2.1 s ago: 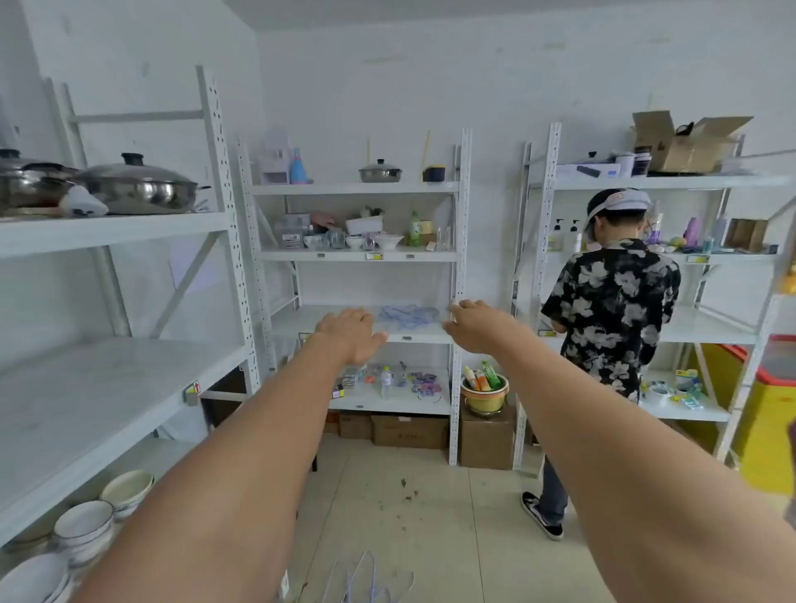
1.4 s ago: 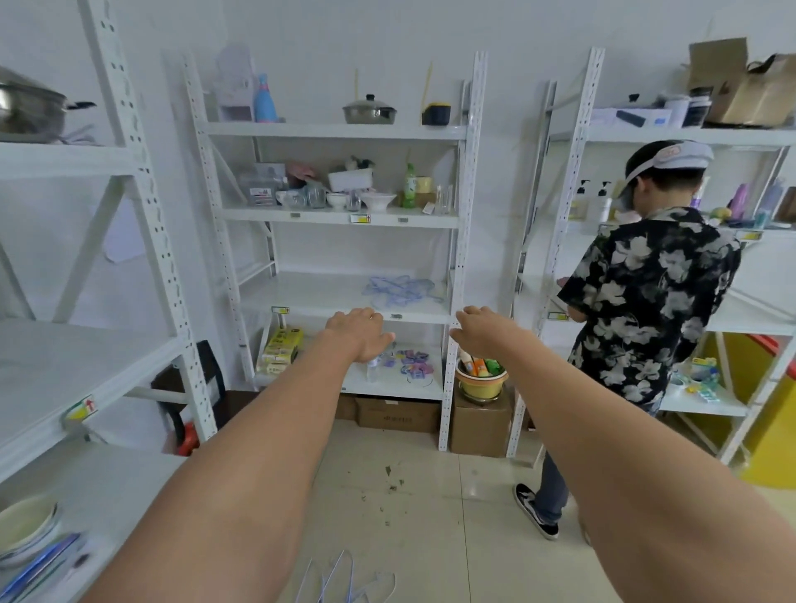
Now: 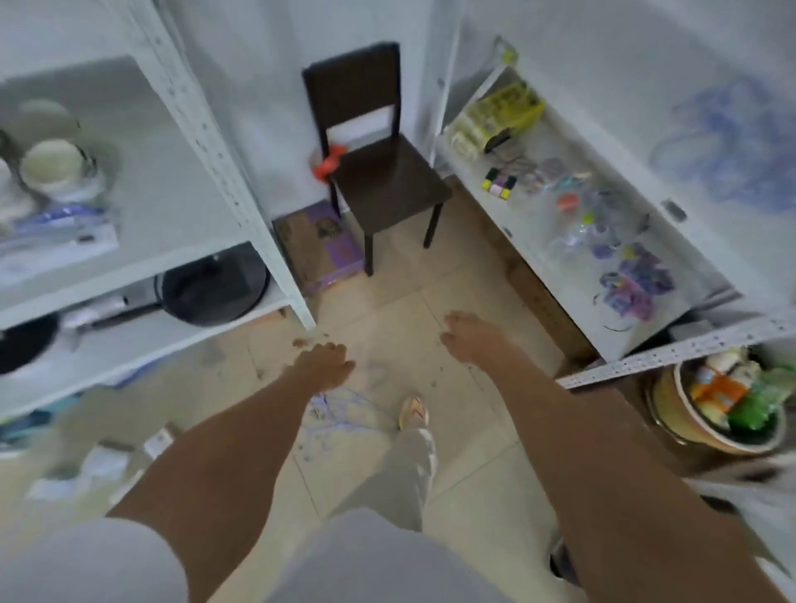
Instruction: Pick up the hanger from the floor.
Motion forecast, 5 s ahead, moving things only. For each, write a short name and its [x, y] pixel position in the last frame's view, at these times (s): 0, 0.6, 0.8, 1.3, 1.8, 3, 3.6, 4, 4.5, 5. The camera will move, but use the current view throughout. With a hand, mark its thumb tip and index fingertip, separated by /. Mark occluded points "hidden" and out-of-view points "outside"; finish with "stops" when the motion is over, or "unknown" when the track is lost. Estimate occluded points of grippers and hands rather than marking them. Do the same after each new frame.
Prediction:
lavender plastic hanger: hidden [318, 380] [318, 380] [318, 380] [318, 380] [324, 344] [339, 342] [332, 354] [332, 381] [331, 396]
lavender plastic hanger: hidden [325, 391] [325, 391] [325, 391] [325, 391] [325, 391] [329, 365] [326, 389] [321, 420] [273, 405]
left hand: [351, 354]/[338, 351] [368, 354]/[360, 365] [367, 367]/[363, 382] [395, 387]/[392, 398] [373, 405]/[373, 409] [354, 414]/[357, 412] [337, 398]/[339, 400] [343, 416]/[351, 415] [344, 419]/[350, 413] [296, 416]/[302, 404]
right hand: [447, 329]/[449, 315] [413, 313]/[414, 313] [389, 323]/[388, 323] [384, 343]/[390, 342] [351, 378]/[351, 377] [332, 367]/[342, 366] [343, 377]/[352, 378] [338, 373]/[346, 375] [351, 381]/[356, 386] [317, 399]/[320, 408]

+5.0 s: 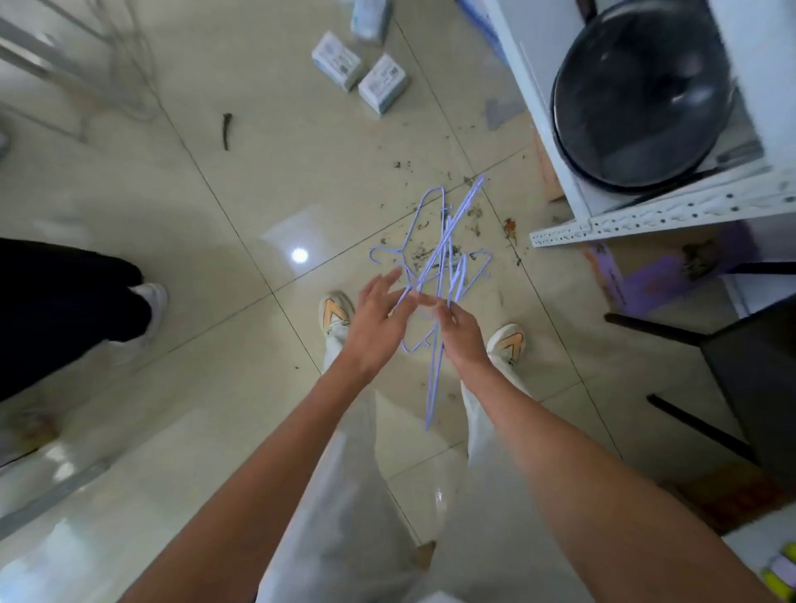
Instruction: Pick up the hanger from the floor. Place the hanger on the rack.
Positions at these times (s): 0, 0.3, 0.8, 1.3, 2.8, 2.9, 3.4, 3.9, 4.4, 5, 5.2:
lavender plastic hanger: [442, 323] [429, 313] [398, 334] [364, 572] outside outside outside outside outside outside outside
lavender plastic hanger: [429, 261] [411, 281] [374, 416] outside outside outside hidden hidden hidden outside outside
left hand: [413, 290]/[430, 293] [428, 277]/[474, 291] unknown
right hand: [438, 301]/[426, 301] [434, 283]/[406, 304] [361, 325]/[369, 285] outside outside outside outside outside outside outside outside

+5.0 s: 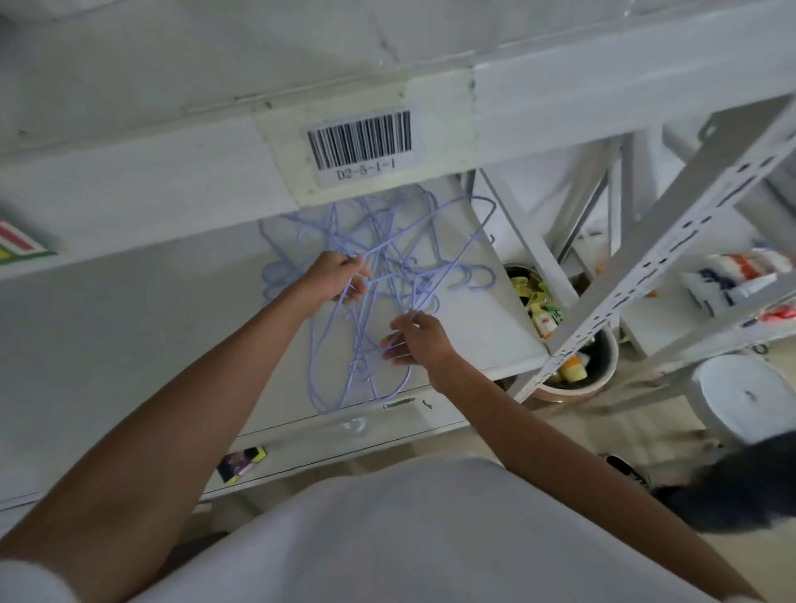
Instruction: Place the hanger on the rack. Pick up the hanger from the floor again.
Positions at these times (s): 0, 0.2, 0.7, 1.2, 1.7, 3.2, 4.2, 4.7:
lavender plastic hanger: [379, 267] [367, 269] [346, 278] hidden hidden hidden hidden hidden
left hand: [359, 257]/[367, 276] [355, 239]/[355, 254] [363, 299]/[366, 267] [507, 563]/[534, 525] outside outside outside outside
right hand: [400, 319]/[394, 330] [380, 310]/[376, 323] [406, 315]/[412, 306] outside outside outside outside outside

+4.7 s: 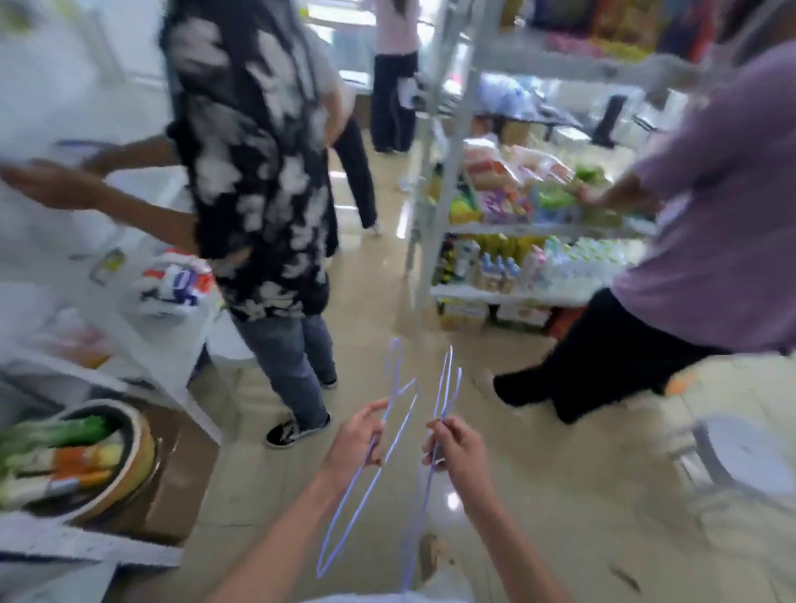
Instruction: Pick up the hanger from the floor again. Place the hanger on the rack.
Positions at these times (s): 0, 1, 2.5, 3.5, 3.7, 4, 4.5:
lavender plastic hanger: [435, 454] [201, 459] outside outside stops
lavender plastic hanger: [367, 460] [131, 535] hidden outside outside outside outside
left hand: [379, 424]/[391, 407] [119, 500]/[140, 489] unknown
right hand: [435, 428]/[426, 433] [187, 453]/[208, 457] outside outside outside outside outside

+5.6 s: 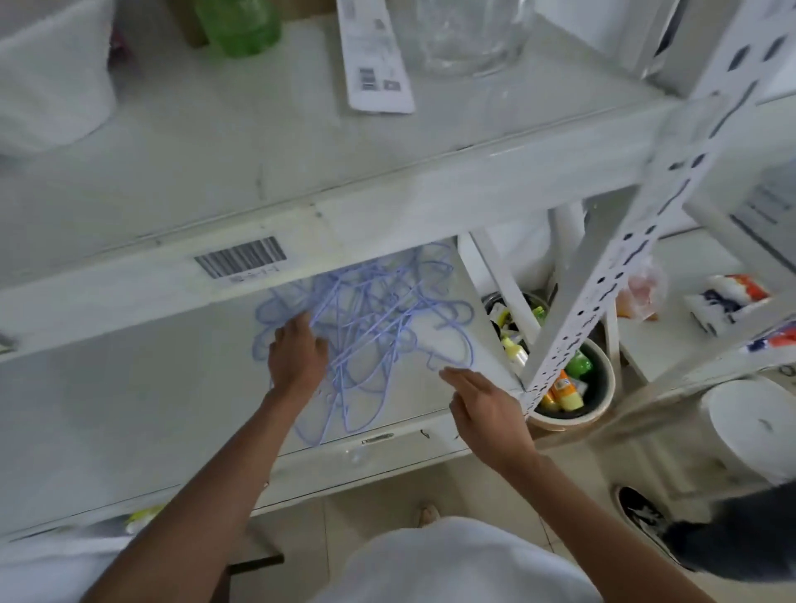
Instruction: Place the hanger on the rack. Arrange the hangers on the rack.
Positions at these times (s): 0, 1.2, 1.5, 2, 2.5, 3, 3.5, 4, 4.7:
lavender plastic hanger: [367, 336] [367, 336] [367, 336] [352, 347] [371, 348] [376, 339] [402, 336] [408, 341] [393, 340]
lavender plastic hanger: [354, 317] [451, 430] [449, 469] [268, 516] [151, 486] [163, 531] [214, 522] [305, 512] [277, 513]
left hand: [316, 342]/[305, 319] [438, 463]/[440, 431] [416, 429]/[425, 416] [278, 458]/[306, 460] [195, 445]/[223, 439] [209, 443]/[235, 442] [245, 457]/[274, 458] [297, 463]/[324, 462] [268, 452]/[298, 448]
right hand: [459, 398]/[443, 373] [447, 344]/[429, 372] [418, 438]/[402, 432] [370, 362]/[369, 376] [329, 310]/[351, 306] [357, 308]/[364, 323] [370, 337]/[364, 332] [437, 347]/[443, 341] [391, 323]/[406, 336]

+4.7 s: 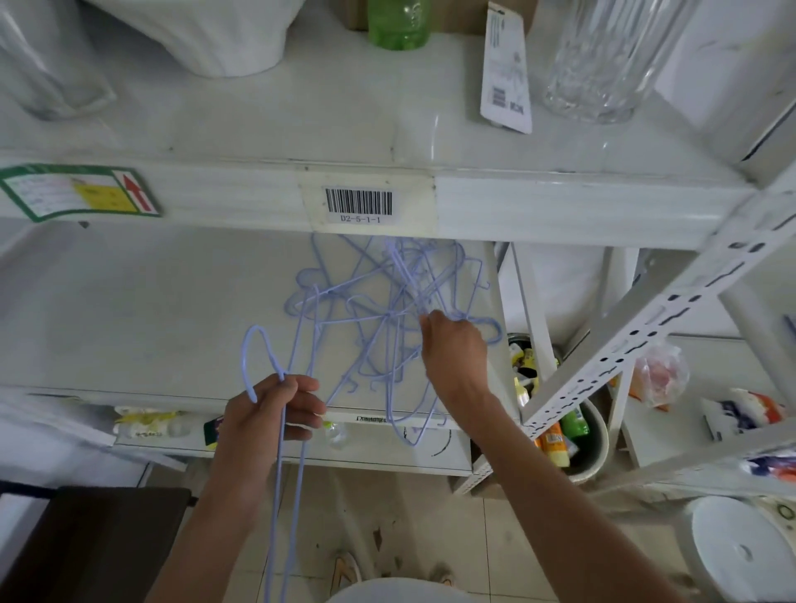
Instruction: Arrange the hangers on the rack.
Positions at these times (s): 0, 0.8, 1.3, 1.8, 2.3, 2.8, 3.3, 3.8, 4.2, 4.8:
lavender plastic hanger: [417, 336] [304, 455] [333, 461] [351, 456] [351, 449] [342, 426] [315, 440] [321, 434] [328, 424] [312, 423]
lavender plastic hanger: [292, 429] [259, 456] [308, 458] [312, 469] [310, 435] [274, 441] [273, 467] [280, 457] [243, 427] [260, 439]
left hand: [288, 384]/[316, 390] [295, 376]/[322, 378] [321, 391]/[348, 401] [313, 412]/[341, 411] [311, 427]/[302, 451] [325, 408]/[323, 423] [313, 396]/[330, 419] [275, 398]/[301, 383] [266, 395]/[288, 382] [250, 384]/[272, 367]
right hand: [425, 316]/[434, 333] [377, 424]/[363, 414] [323, 380]/[311, 393] [327, 408]/[321, 406] [322, 437]/[320, 421] [331, 399]/[339, 390] [313, 400]/[309, 420] [313, 383]/[295, 387] [327, 374]/[306, 382] [314, 369]/[295, 381]

